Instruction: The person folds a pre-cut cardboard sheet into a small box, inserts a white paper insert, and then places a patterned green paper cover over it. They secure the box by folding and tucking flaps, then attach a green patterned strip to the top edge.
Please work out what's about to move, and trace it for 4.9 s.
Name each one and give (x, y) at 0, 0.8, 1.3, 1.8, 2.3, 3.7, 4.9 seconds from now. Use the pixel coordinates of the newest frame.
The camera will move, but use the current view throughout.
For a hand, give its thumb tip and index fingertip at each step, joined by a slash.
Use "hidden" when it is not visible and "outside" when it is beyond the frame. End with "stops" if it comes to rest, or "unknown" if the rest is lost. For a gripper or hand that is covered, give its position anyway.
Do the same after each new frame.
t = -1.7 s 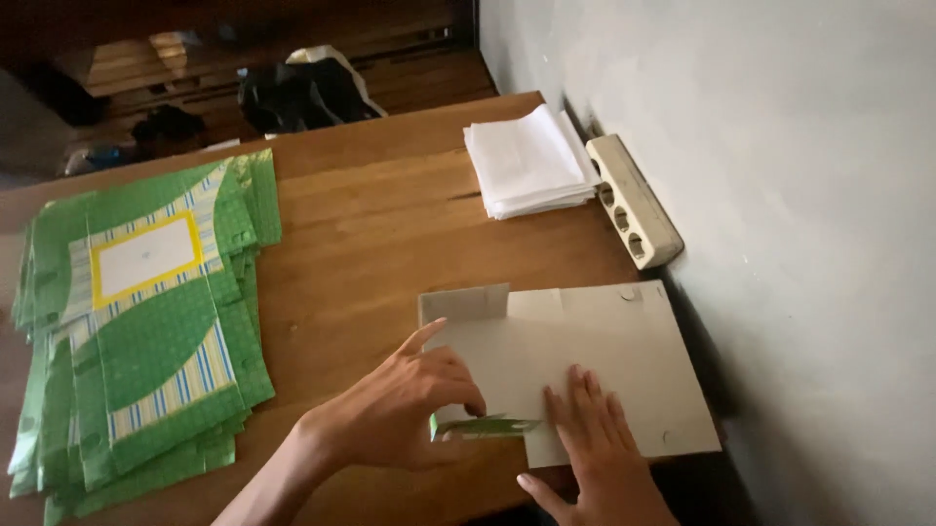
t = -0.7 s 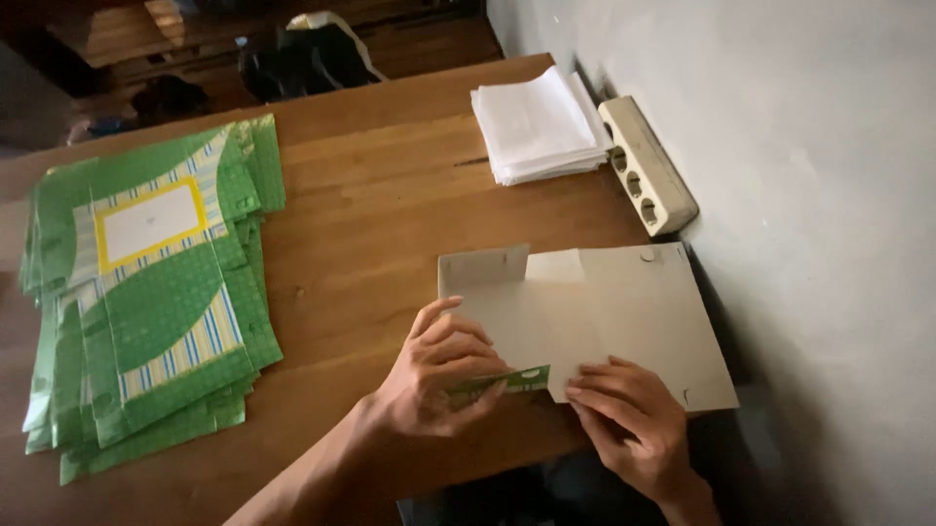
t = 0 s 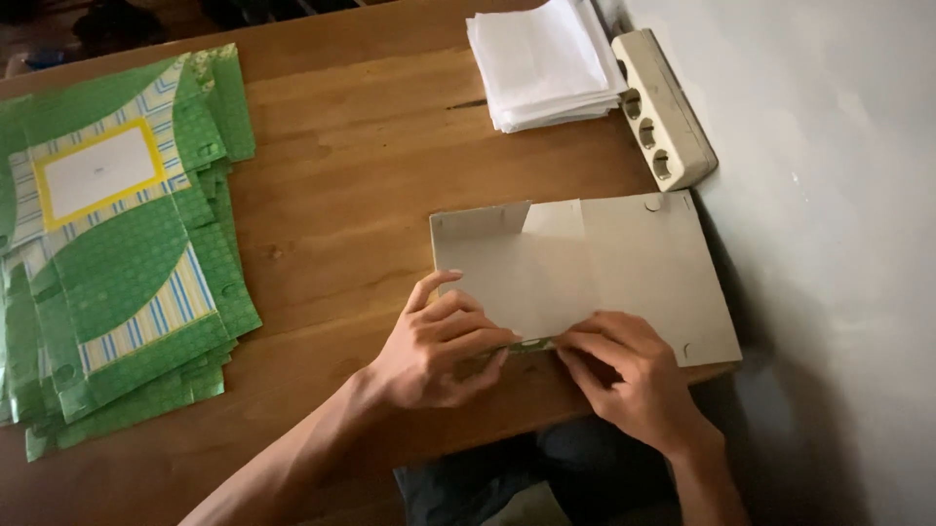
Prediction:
green patterned cardboard box: (573, 282) (543, 266) (516, 260) (530, 268) (530, 265) (534, 269) (543, 269)
right hand: (560, 352)/(557, 339) (554, 337)/(563, 329) (518, 332)/(519, 347) (531, 331)/(516, 335) (524, 327)/(512, 327) (536, 334)/(524, 337) (522, 363)/(522, 358)

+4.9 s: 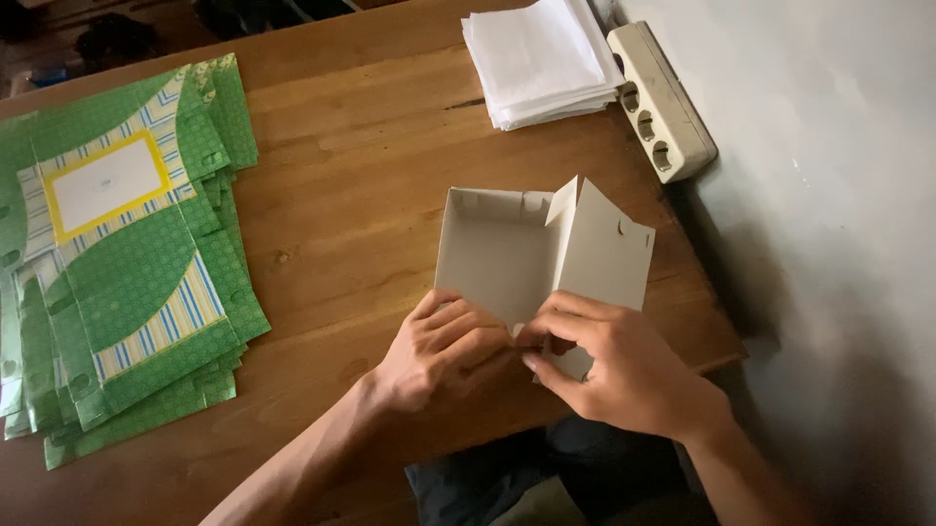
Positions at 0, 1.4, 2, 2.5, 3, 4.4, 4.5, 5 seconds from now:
green patterned cardboard box: (544, 266) (505, 329) (476, 268) (470, 273) (477, 252) (467, 262) (468, 262) (474, 251)
left hand: (517, 344)/(504, 343) (369, 231)/(390, 199) (528, 365)/(519, 289) (510, 364)/(484, 341) (467, 315)/(467, 313) (503, 321)/(510, 318) (502, 322)/(511, 319) (491, 328)/(491, 314)
right hand: (526, 360)/(526, 355) (554, 349)/(573, 355) (541, 305)/(526, 296) (558, 326)/(548, 320) (571, 323)/(563, 318) (517, 342)/(528, 349) (517, 341)/(522, 344) (529, 328)/(527, 348)

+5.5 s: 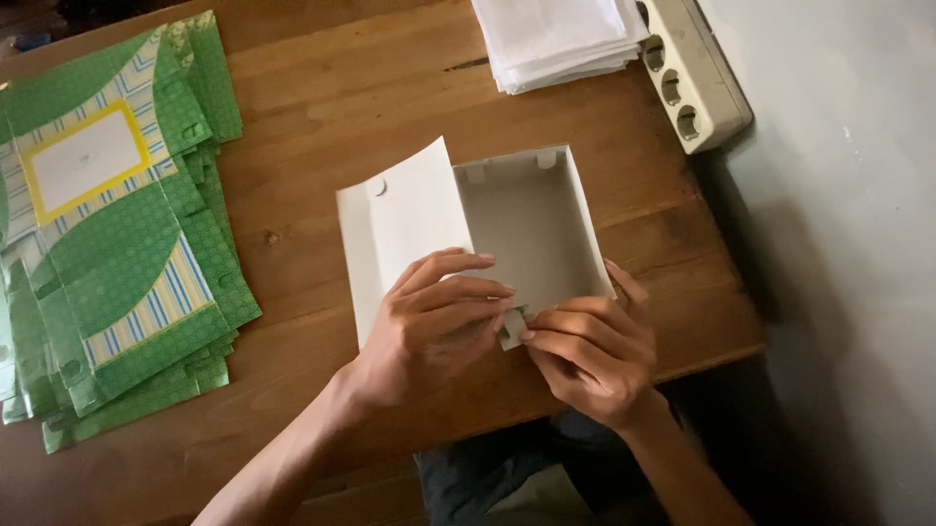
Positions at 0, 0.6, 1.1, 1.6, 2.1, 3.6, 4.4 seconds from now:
green patterned cardboard box: (474, 237) (479, 237) (470, 247) (465, 251) stops
left hand: (498, 316)/(505, 311) (505, 322)/(513, 312) (511, 326)/(517, 311) (506, 339)/(512, 324) (502, 353)/(515, 327) (504, 351)/(500, 342) (506, 339)/(504, 340)
right hand: (520, 320)/(524, 341) (523, 317)/(530, 337) (533, 315)/(536, 327) (527, 345)/(523, 321) (514, 343)/(523, 326) (519, 337)/(522, 336) (518, 346)/(525, 339)

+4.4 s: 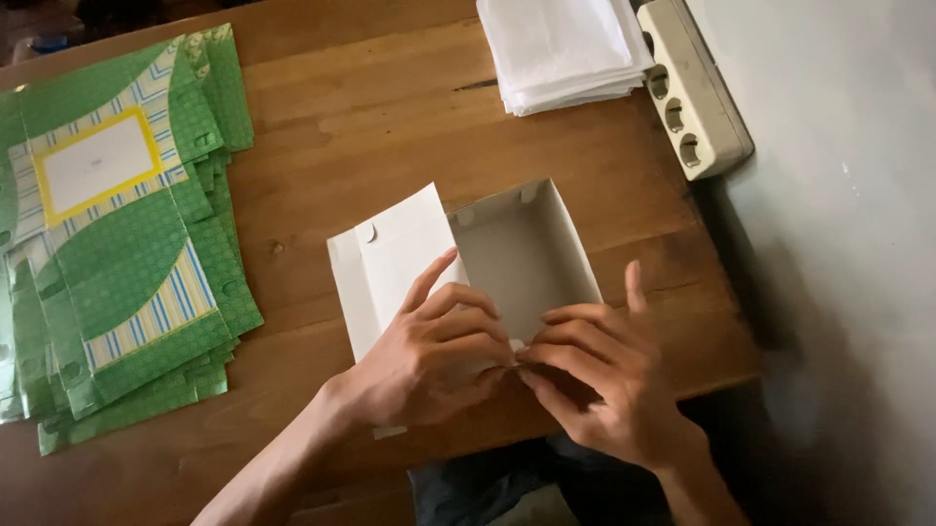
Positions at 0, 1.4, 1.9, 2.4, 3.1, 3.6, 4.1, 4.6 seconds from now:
green patterned cardboard box: (465, 275) (474, 274) (501, 269) (474, 222) (458, 180) (411, 195) (399, 184) (451, 198)
left hand: (506, 359)/(504, 360) (507, 363)/(507, 361) (423, 349)/(452, 342) (392, 250)/(408, 253) (372, 143)/(247, 109) (519, 270)/(496, 234) (483, 226)/(458, 216) (523, 252)/(524, 244)
right hand: (518, 367)/(525, 360) (520, 369)/(526, 371) (539, 135)/(550, 180) (544, 141)/(548, 94) (553, 136)/(578, 115) (503, 211)/(517, 201) (525, 169)/(522, 166) (554, 149)/(535, 141)

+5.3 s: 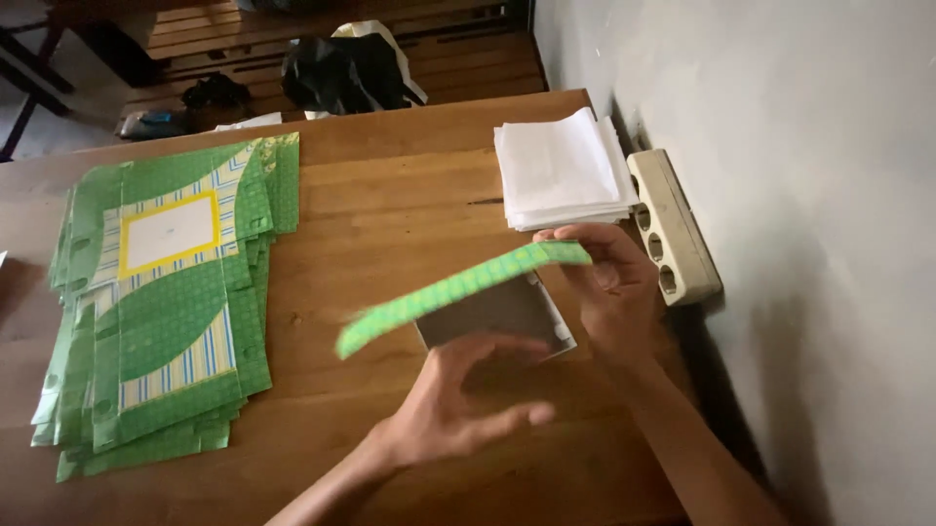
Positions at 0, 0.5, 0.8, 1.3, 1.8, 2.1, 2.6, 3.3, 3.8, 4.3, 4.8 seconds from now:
green patterned cardboard box: (480, 300) (459, 306) (449, 304) (447, 309) (416, 299) (416, 293) (407, 297) (411, 308) (411, 308) stops
left hand: (545, 415)/(542, 353) (574, 304)/(560, 289) (569, 314)/(547, 301) (524, 315)/(517, 326) (493, 311)/(483, 309) (485, 311)/(474, 305) (470, 306)/(473, 317) (489, 315)/(480, 324) (490, 323)/(486, 327) (488, 317)/(487, 326) (482, 309)/(486, 313)
right hand: (554, 250)/(559, 238) (546, 265)/(548, 252) (529, 316)/(543, 267) (539, 271)/(536, 268) (518, 288)/(512, 284) (520, 282)/(517, 271) (508, 302)/(502, 299) (509, 304)/(508, 303) (506, 305)/(511, 308) (504, 310)/(504, 311) (498, 307)/(495, 302)

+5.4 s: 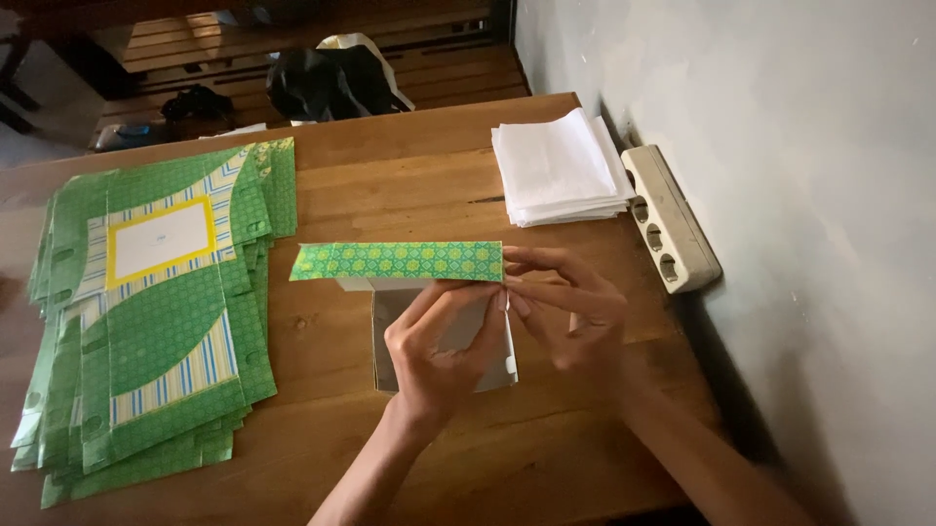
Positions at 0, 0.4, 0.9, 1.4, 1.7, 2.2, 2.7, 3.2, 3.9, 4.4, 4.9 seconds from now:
green patterned cardboard box: (424, 283) (428, 292) (519, 302) (502, 281) (515, 270) (519, 262) (530, 258) (525, 259) (530, 257) (543, 263) (522, 290)
left hand: (500, 290)/(501, 286) (520, 312)/(517, 280) (430, 304)/(395, 281) (457, 294)/(456, 288) (502, 317)/(492, 305) (507, 323)/(499, 312) (495, 309)/(486, 306) (488, 307)/(485, 354) (508, 309)/(496, 305) (508, 300)/(496, 303) (439, 261)/(433, 264)
right hand: (509, 298)/(501, 284) (512, 283)/(527, 263) (592, 222)/(601, 213) (547, 312)/(542, 295) (543, 304)/(537, 296) (538, 292)/(539, 283) (551, 273)/(553, 264) (519, 298)/(525, 295) (523, 295)/(524, 291) (530, 305)/(515, 292) (583, 281)/(585, 261)

